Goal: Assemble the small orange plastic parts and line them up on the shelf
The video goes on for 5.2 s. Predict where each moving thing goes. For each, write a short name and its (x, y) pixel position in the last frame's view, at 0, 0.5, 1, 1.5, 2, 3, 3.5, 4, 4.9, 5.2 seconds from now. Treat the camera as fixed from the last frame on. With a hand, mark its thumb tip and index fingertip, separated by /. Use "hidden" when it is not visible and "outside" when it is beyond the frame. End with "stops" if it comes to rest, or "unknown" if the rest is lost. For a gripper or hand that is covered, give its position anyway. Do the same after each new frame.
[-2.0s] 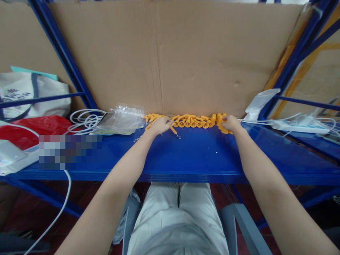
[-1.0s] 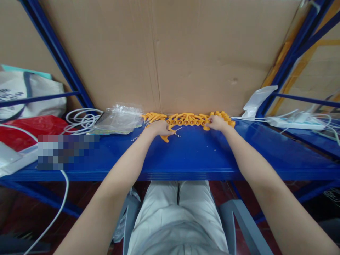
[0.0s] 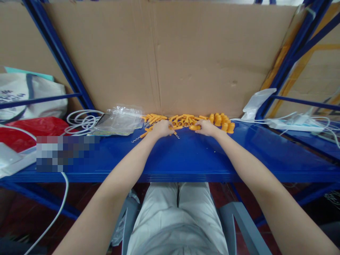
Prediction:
orange T-handle corkscrew: (173, 127) (174, 127) (175, 126) (175, 125) (175, 126) (175, 125) (175, 126) (175, 125) (176, 123) (193, 106)
orange plastic corkscrew sleeve: (195, 127) (191, 127) (189, 125) (189, 125) (189, 125) (188, 124) (189, 126) (188, 124) (188, 123) (206, 109)
left hand: (173, 131)/(172, 128) (173, 130)/(173, 127) (175, 128)/(175, 126) (174, 128)/(175, 126) (174, 129)/(174, 126) (174, 129)/(175, 126) (174, 129)/(175, 126) (174, 128)/(175, 125) (175, 126)/(175, 119) (170, 129)/(176, 126)
right hand: (195, 131)/(193, 127) (192, 129)/(188, 126) (190, 127)/(184, 122) (189, 127)/(185, 123) (188, 128)/(184, 120) (189, 125)/(191, 124) (188, 124)/(193, 128) (187, 123)/(194, 127) (189, 122)/(191, 120) (202, 111)/(205, 107)

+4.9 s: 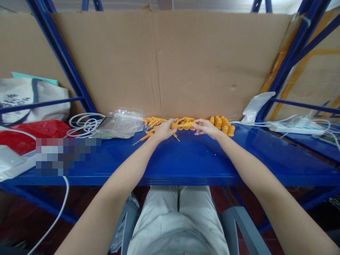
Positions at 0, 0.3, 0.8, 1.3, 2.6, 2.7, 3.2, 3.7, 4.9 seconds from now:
orange T-handle corkscrew: (176, 125) (193, 109) (204, 118) stops
orange plastic corkscrew sleeve: (189, 125) (206, 112) (211, 121) (209, 124) stops
left hand: (175, 129)/(175, 122) (171, 131)/(176, 129) (171, 135)/(176, 135) stops
right hand: (190, 124)/(192, 123) (202, 114)/(205, 110) (210, 121)/(208, 117) (209, 125)/(206, 118) (216, 122)/(212, 122) (217, 122)/(213, 122) (219, 123)/(215, 121) (219, 123)/(215, 121) (215, 125)/(213, 128)

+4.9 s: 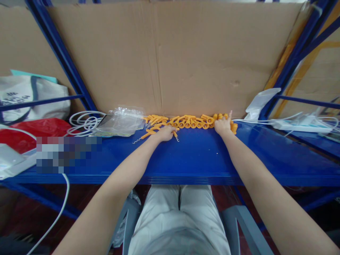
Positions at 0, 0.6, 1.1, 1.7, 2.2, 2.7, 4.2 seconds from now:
orange T-handle corkscrew: (175, 133) (175, 133) (177, 131) (176, 126) stops
orange plastic corkscrew sleeve: hidden hidden (214, 115) (197, 129) (191, 127) (192, 127) (191, 125)
left hand: (171, 133)/(176, 133) (171, 132)/(176, 133) (174, 132)/(175, 130) (175, 128)/(176, 125) (174, 128)/(175, 125) (177, 128)/(177, 126) (178, 127)/(177, 125)
right hand: (217, 123)/(215, 126) (219, 121)/(218, 120) (210, 118)/(211, 117) (197, 132)/(194, 129) (190, 130)/(187, 128) (190, 131)/(187, 124) (192, 118)/(192, 130)

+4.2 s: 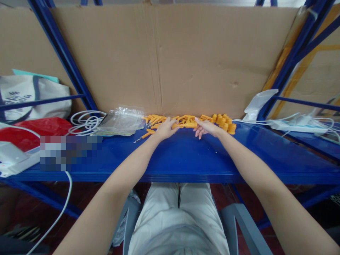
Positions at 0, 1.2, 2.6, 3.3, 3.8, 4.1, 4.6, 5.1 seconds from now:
left hand: (178, 127)/(177, 125) (181, 129)/(180, 128) (182, 130)/(180, 128) (186, 127)/(183, 125) (187, 127)/(182, 127) (186, 129)/(185, 126) stops
right hand: (192, 118)/(192, 130) (193, 119)/(194, 125) (192, 128)/(193, 126) stops

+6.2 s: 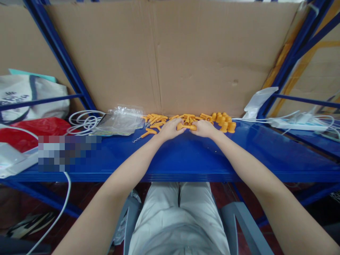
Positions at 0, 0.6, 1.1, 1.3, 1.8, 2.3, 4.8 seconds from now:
orange T-handle corkscrew: (181, 126) (176, 125) (174, 122) (178, 116) (195, 111) (195, 114) (194, 115)
orange plastic corkscrew sleeve: (193, 127) (191, 126) (188, 121) (193, 117) (204, 116) stops
orange T-handle corkscrew: hidden hidden hidden hidden hidden (164, 129) (174, 131)
left hand: (185, 129)/(183, 124) (180, 127)/(177, 124) (178, 124)/(175, 121) (173, 121)/(172, 111) (163, 132)/(169, 131) (161, 130)/(168, 127) (170, 134)/(174, 131)
right hand: (191, 129)/(192, 128) (188, 129)/(189, 128) (187, 125)/(185, 119) (190, 121)/(190, 114) (201, 118)/(203, 114) (200, 121)/(202, 114) unknown

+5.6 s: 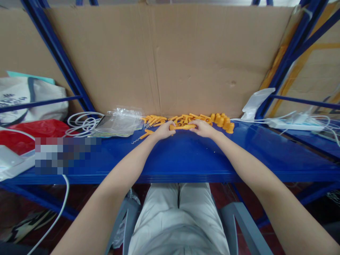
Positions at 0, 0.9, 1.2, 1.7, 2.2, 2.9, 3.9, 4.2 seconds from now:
orange T-handle corkscrew: (174, 127) (175, 126) (175, 126) (174, 126) (176, 126) (176, 125) (175, 125) (184, 110)
orange plastic corkscrew sleeve: (189, 127) (190, 126) (189, 126) (190, 126) (190, 126) (189, 126) (189, 126) (197, 113)
left hand: (173, 132)/(175, 128) (177, 129)/(176, 126) (178, 129)/(176, 126) (178, 128)/(176, 126) (182, 128)/(178, 126) (181, 128)/(178, 125) (179, 127)/(176, 124) (170, 123)/(170, 115)
right hand: (189, 129)/(186, 125) (189, 120)/(192, 128) (189, 122)/(192, 127) (189, 124)/(194, 128) (189, 120)/(191, 126) (189, 124)/(189, 126) (189, 125)/(190, 128) (195, 114)/(197, 114)

